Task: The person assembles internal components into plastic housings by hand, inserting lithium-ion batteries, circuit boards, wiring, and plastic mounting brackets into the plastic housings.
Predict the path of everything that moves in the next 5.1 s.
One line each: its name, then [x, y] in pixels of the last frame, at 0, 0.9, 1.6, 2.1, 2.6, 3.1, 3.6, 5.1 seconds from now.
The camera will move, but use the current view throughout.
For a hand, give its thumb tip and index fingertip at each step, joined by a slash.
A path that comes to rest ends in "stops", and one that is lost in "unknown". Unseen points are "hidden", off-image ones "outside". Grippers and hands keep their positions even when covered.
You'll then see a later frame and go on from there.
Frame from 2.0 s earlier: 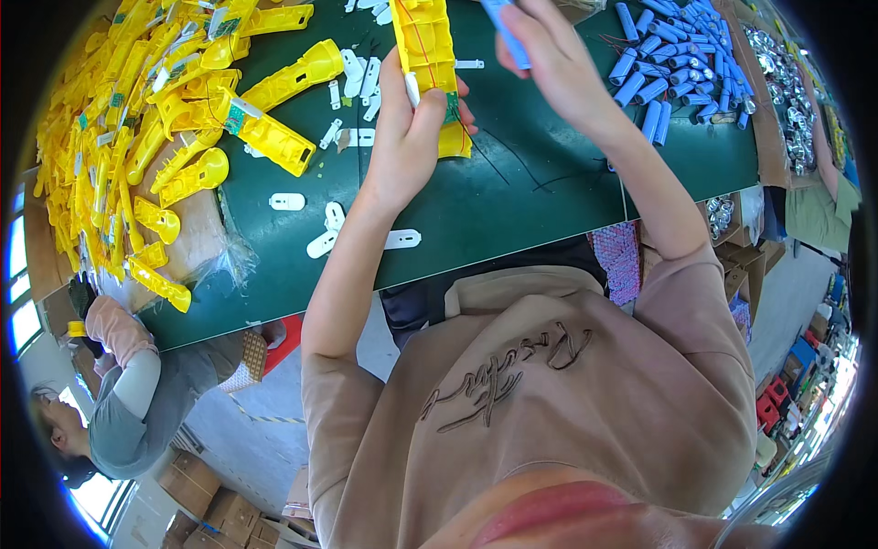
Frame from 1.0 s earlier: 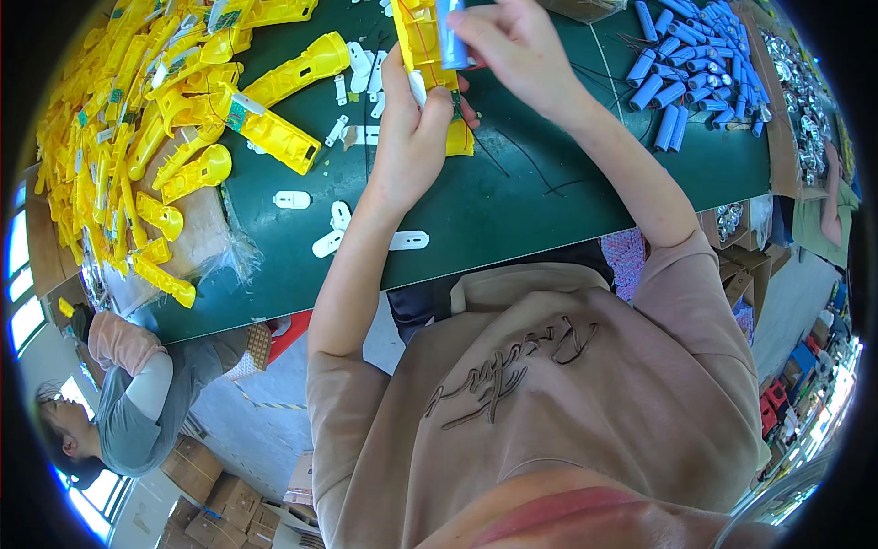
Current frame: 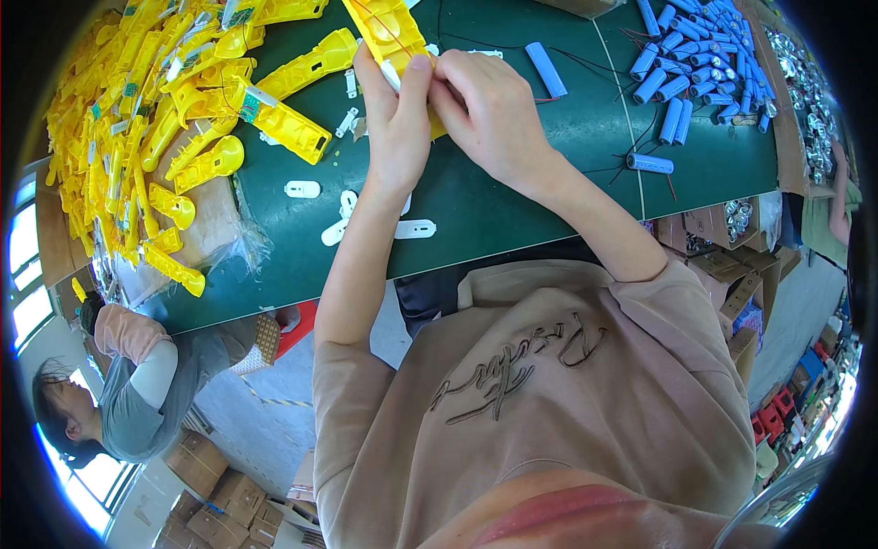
yellow plastic housing: [398, 49] [432, 49] [428, 63] [425, 66] [429, 59] [441, 56] outside hidden
blue lithium-ion battery: [546, 70] [504, 42] [437, 36] [431, 45] [427, 32] [439, 31] hidden hidden
left hand: [412, 60]/[397, 33] [445, 77]/[438, 45] [447, 77]/[444, 53] [444, 78]/[429, 45] [445, 78]/[405, 34] [456, 85]/[423, 21] [272, 6]/outside outside
right hand: [425, 91]/[437, 81] [502, 25]/[497, 4] [432, 21]/outside [420, 33]/[421, 20] [417, 20]/outside [440, 49]/outside unknown

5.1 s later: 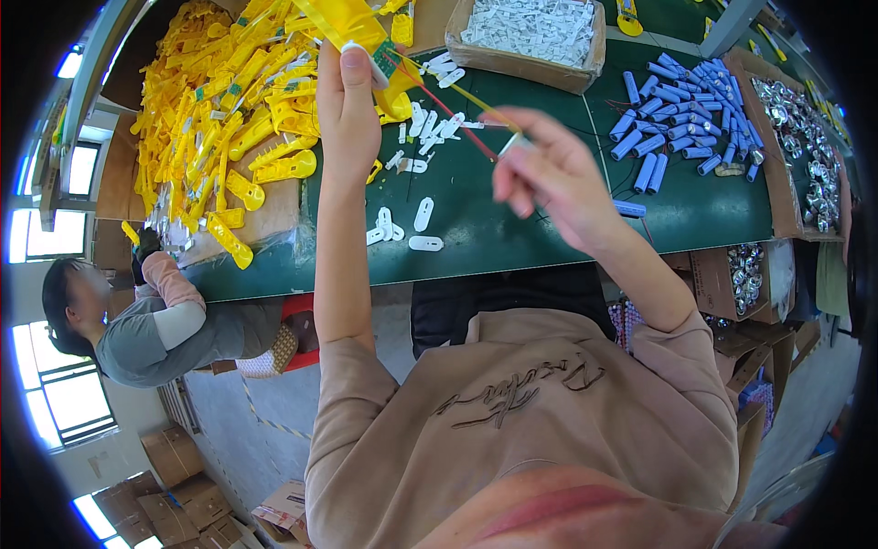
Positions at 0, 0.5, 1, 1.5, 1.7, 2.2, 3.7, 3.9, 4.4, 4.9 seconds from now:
yellow plastic housing: [359, 41] [482, 115] [525, 169] [518, 166] [510, 159] [492, 140] [475, 107] [472, 118] [472, 120] [478, 128]
blue lithium-ion battery: [627, 209] [627, 209] [627, 209] [627, 209] [627, 209] [627, 209] [624, 208] [608, 188] [563, 171] [483, 117]
white wired component: [514, 148] [519, 77] [561, 107] [548, 96] [538, 93] hidden hidden hidden hidden hidden
left hand: [349, 48]/[373, 34] [464, 130]/[487, 119] [496, 170]/[528, 180] [500, 170]/[515, 137] [478, 163]/[482, 125] [481, 167]/[488, 131] [478, 120]/[487, 108] [469, 129]/[480, 117] [467, 131]/[476, 116] [480, 141]/[483, 120]
right hand: [511, 155]/[476, 136] [540, 81]/[527, 117] [584, 113]/[548, 105] [539, 138]/[541, 105] [542, 159]/[537, 99] [553, 143]/[546, 109] [626, 205]/[627, 193] [612, 201]/[612, 185] [553, 166]/[566, 151] [480, 90]/[488, 88]

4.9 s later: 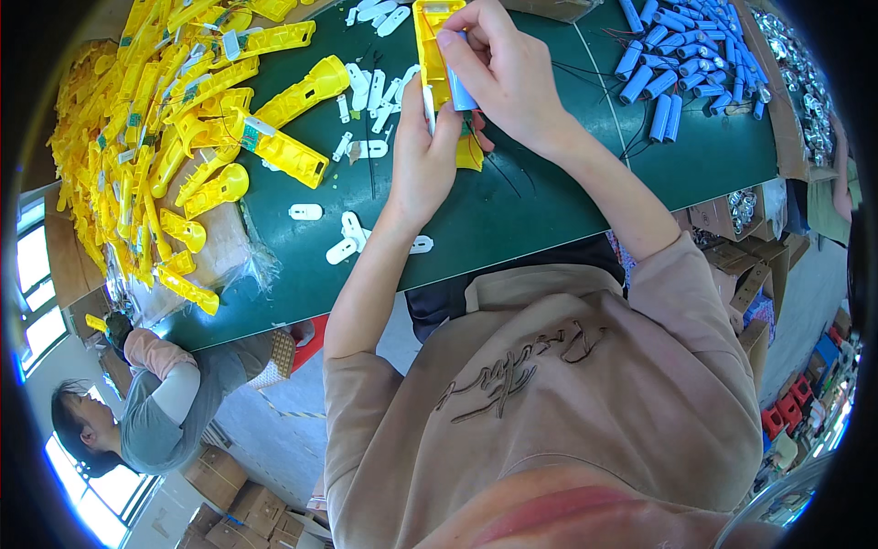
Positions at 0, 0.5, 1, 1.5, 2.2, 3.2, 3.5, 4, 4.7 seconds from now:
yellow plastic housing: [444, 82] [451, 90] [443, 90] [442, 85] [425, 83] [451, 89] [470, 91] [477, 97] outside
blue lithium-ion battery: [460, 75] [458, 70] [448, 68] [441, 64] [420, 64] [458, 80] [475, 81] [480, 86] outside
white plastic mounting bracket: hidden hidden hidden hidden outside [470, 17] [474, 15] [473, 19] hidden
left hand: [454, 104]/[451, 72] [463, 107]/[456, 81] [461, 103]/[451, 76] [455, 114]/[444, 77] [437, 116]/[420, 74] [471, 131]/[447, 81] [484, 133]/[455, 78] [484, 137]/[470, 85] [374, 95]/[330, 47]
right hand: [448, 37]/[458, 31] [455, 30]/[464, 28] [448, 30]/outside outside outside [493, 20]/[488, 13] [497, 19]/[482, 8] [477, 28]/[446, 15] outside

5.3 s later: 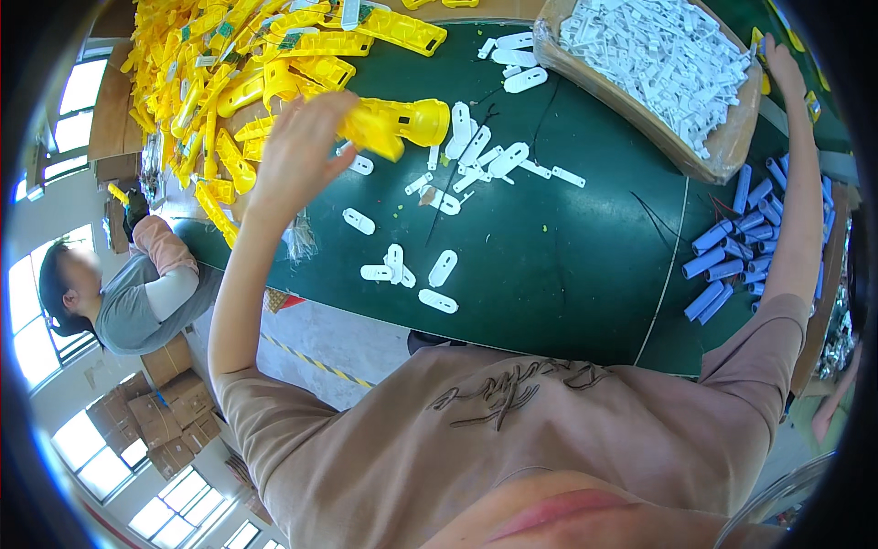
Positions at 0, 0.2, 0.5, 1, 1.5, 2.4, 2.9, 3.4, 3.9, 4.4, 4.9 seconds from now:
yellow plastic housing: [350, 124] [259, 34] [331, 135] [462, 473] [382, 351] [526, 344] [489, 293] [518, 288] [536, 330] [533, 310] [538, 284]
white wired component: hidden hidden [586, 233] [594, 396] [508, 391] [560, 221] [682, 241] [578, 231] [593, 221] [579, 202] hidden
left hand: [342, 141]/[352, 99] [288, 59]/[269, 23] [235, 58]/outside [420, 340]/[463, 225] [253, 232]/[397, 137] [469, 292]/[507, 239] [451, 244]/[503, 220] [499, 273]/[514, 214] [502, 300]/[535, 269] [485, 272]/[520, 250] [502, 271]/[520, 218]
right hand: [767, 33]/[777, 49] [748, 34]/outside [543, 185]/[506, 49] [550, 384]/[519, 254] [504, 400]/[481, 362] [563, 228]/[550, 197] [732, 245]/[728, 207] [591, 207]/[581, 169] [637, 229]/[597, 209] [556, 261]/[574, 208] [570, 251]/[574, 207]

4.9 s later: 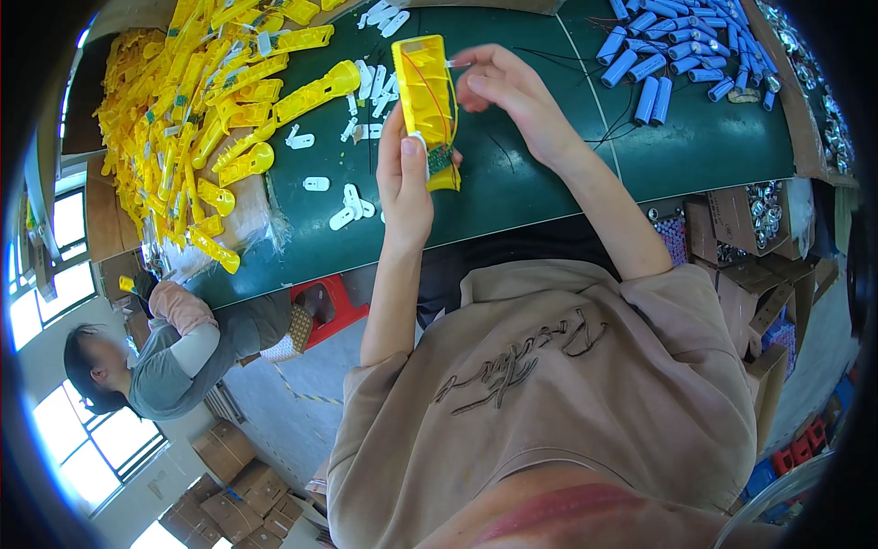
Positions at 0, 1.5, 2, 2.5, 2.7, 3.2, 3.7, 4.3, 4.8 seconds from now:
yellow plastic housing: [428, 110] [381, 59] [390, 68] [400, 72] [406, 73] [411, 77] [408, 82] stops
blue lithium-ion battery: [619, 67] [619, 67] [606, 69] [525, 27] [414, 50] [403, 57] [401, 61] [401, 63] [403, 70]
left hand: [411, 133]/[415, 99] [388, 78]/[373, 55] [390, 86]/[387, 58] [403, 90]/[401, 59] [411, 89]/[404, 61] [420, 93]/[406, 60] [419, 93]/[406, 66] [411, 98]/[407, 73] [410, 104]/[400, 75]
right hand: [460, 93]/[446, 65] [432, 114]/[424, 92] [613, 75]/[602, 60] [514, 32]/outside [405, 31]/[410, 24] [399, 36]/[409, 25] [399, 39]/[409, 21] [415, 45]/[424, 2] outside

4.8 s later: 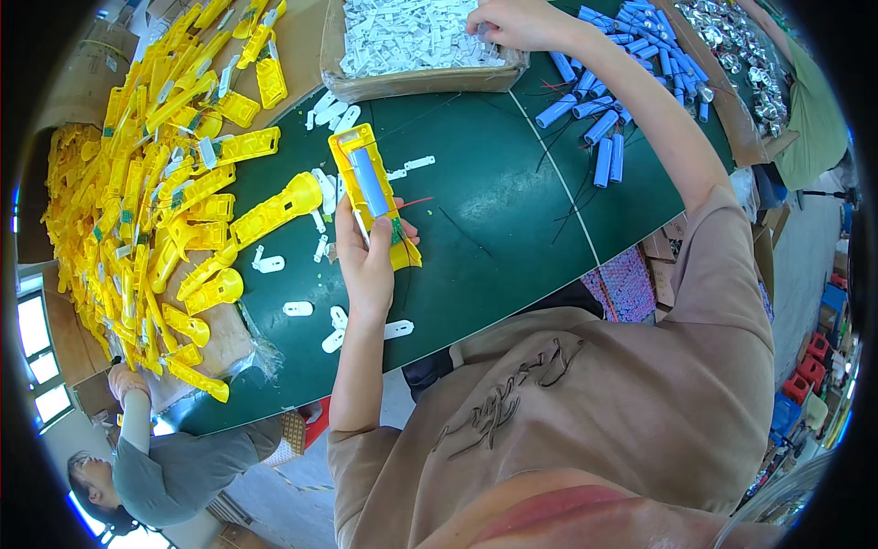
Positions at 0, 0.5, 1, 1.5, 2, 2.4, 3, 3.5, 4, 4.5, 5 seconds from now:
yellow plastic housing: [373, 195] [374, 197] [375, 196] [375, 197] [372, 195] [394, 199] [407, 204] [409, 205] [398, 206] [403, 199] outside
blue lithium-ion battery: [369, 183] [369, 184] [371, 183] [372, 184] [373, 194] [396, 202] [406, 195] [409, 194] [390, 187] [388, 181] outside
white plastic mounting bracket: hidden hidden hidden hidden [452, 87] [389, 147] [391, 135] [393, 134] [386, 129] [372, 129] outside
left hand: [382, 218]/[363, 184] [385, 221]/[363, 186] [387, 219]/[366, 185] [387, 218]/[368, 186] [391, 229]/[360, 187] [407, 233]/[379, 185] [416, 230]/[396, 182] [416, 228]/[402, 186] [404, 223]/[399, 184] [412, 213]/[396, 176] [236, 170]/[233, 127]
right hand: [488, 32]/[478, 29] [480, 43]/[482, 38] [483, 43]/[468, 36] [471, 48]/[474, 42] [463, 88]/[445, 74] [408, 150]/[407, 134] [399, 135]/[395, 119] [398, 137]/[386, 125] [419, 141]/[387, 113] [388, 184]/[368, 137] outside

